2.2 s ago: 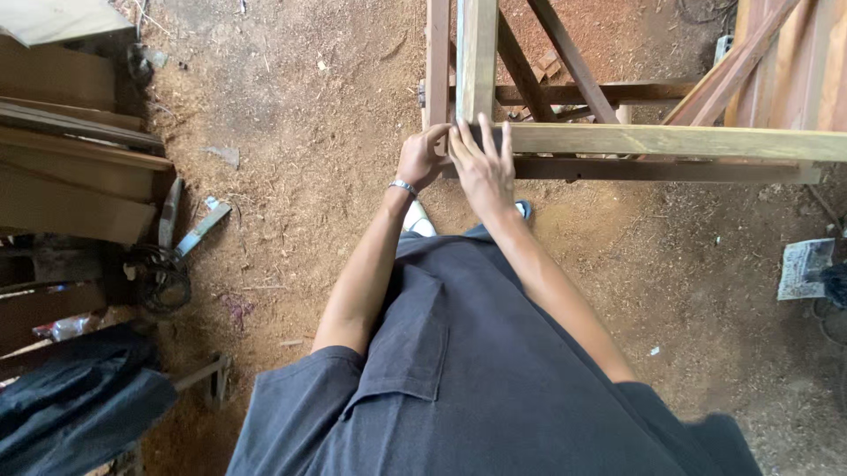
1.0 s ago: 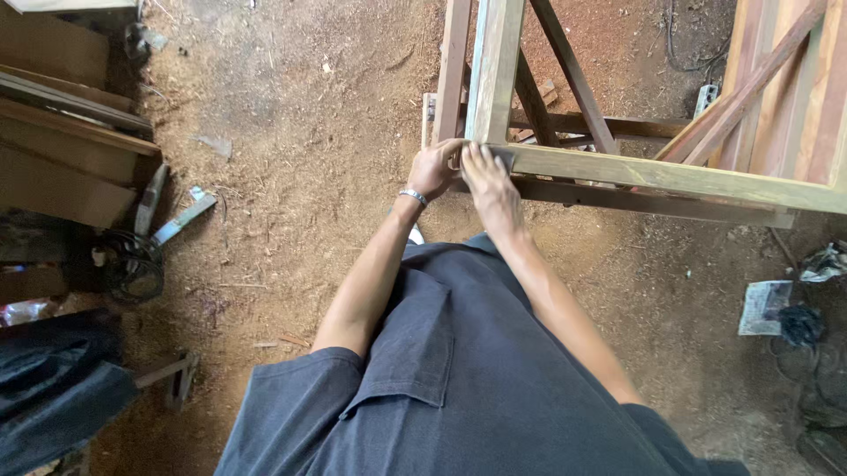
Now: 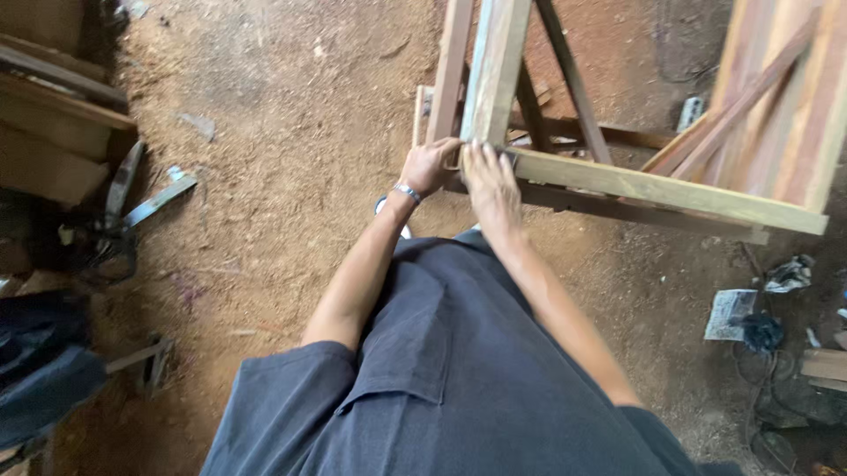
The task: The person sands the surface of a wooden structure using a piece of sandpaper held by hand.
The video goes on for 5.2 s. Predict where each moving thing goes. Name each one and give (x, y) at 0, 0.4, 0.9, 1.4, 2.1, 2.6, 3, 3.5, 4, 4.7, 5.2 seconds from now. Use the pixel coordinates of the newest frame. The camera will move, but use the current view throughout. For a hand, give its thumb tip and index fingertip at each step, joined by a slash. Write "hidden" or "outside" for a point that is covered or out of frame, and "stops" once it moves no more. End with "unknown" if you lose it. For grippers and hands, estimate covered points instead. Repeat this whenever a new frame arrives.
dark piece of sandpaper: (496, 156) (487, 150) (493, 170) (493, 150) (489, 140) (561, 164) (562, 166) (563, 164) (599, 184) (637, 182) (680, 196)
left hand: (459, 163)/(461, 141) (458, 169)/(463, 142) (457, 164)/(458, 142) (462, 170)/(461, 145) (463, 166)/(459, 144) (467, 141)/(464, 147) (469, 146)/(469, 140) (470, 146)/(468, 140) (489, 162)/(494, 119) (553, 211)/(580, 173) (539, 169)/(580, 153)
right hand: (471, 181)/(465, 150) (461, 171)/(464, 146) (471, 185)/(462, 156) (464, 164)/(465, 142) (466, 148)/(463, 125) (526, 171)/(536, 145) (528, 171)/(541, 144) (526, 172)/(543, 143) (556, 177)/(581, 150) (606, 188)/(625, 168) (649, 203)/(670, 182)

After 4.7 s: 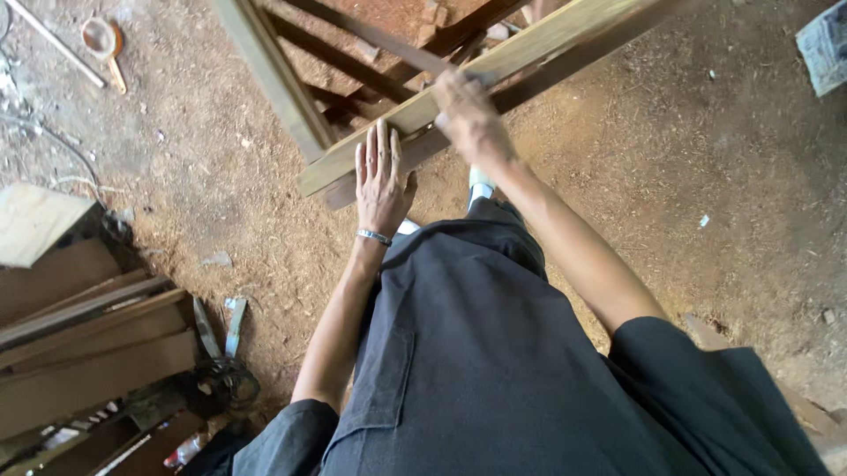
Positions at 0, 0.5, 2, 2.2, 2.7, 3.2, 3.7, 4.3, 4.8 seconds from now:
dark piece of sandpaper: (466, 85) (524, 58) (562, 21) (556, 25) (496, 59) (572, 31) outside outside outside
left hand: (411, 172)/(392, 130) (384, 141)/(399, 102) (448, 157)/(431, 107) (465, 145)/(421, 98) (331, 110)/(373, 76) (419, 67)/(420, 116) (409, 62)/(404, 111) (401, 75)/(394, 120) (402, 71)/(394, 114)
right hand: (445, 113)/(442, 84) (501, 89)/(500, 55) (533, 49)/(523, 20) (522, 48)/(529, 12) (476, 101)/(466, 70) (549, 62)/(543, 40) (614, 13)/outside outside outside

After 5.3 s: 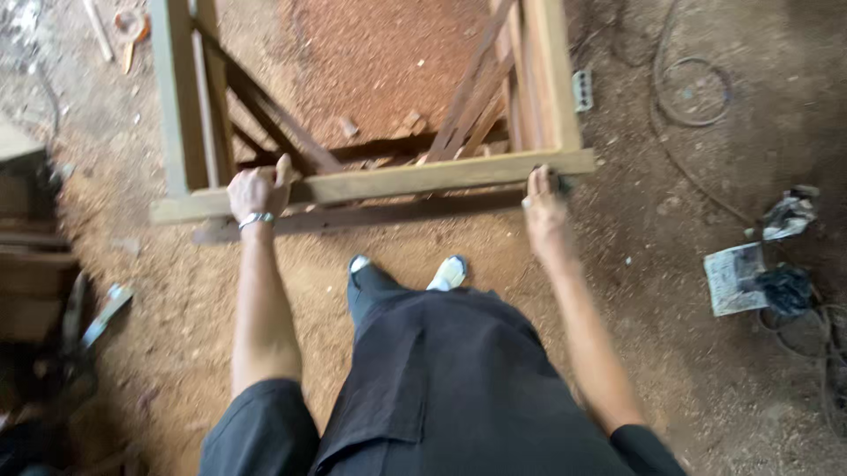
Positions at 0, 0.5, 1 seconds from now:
dark piece of sandpaper: (552, 184) (555, 171) (467, 174)
right hand: (531, 199)/(535, 174) (530, 178)/(540, 155) (435, 188)/(434, 163)

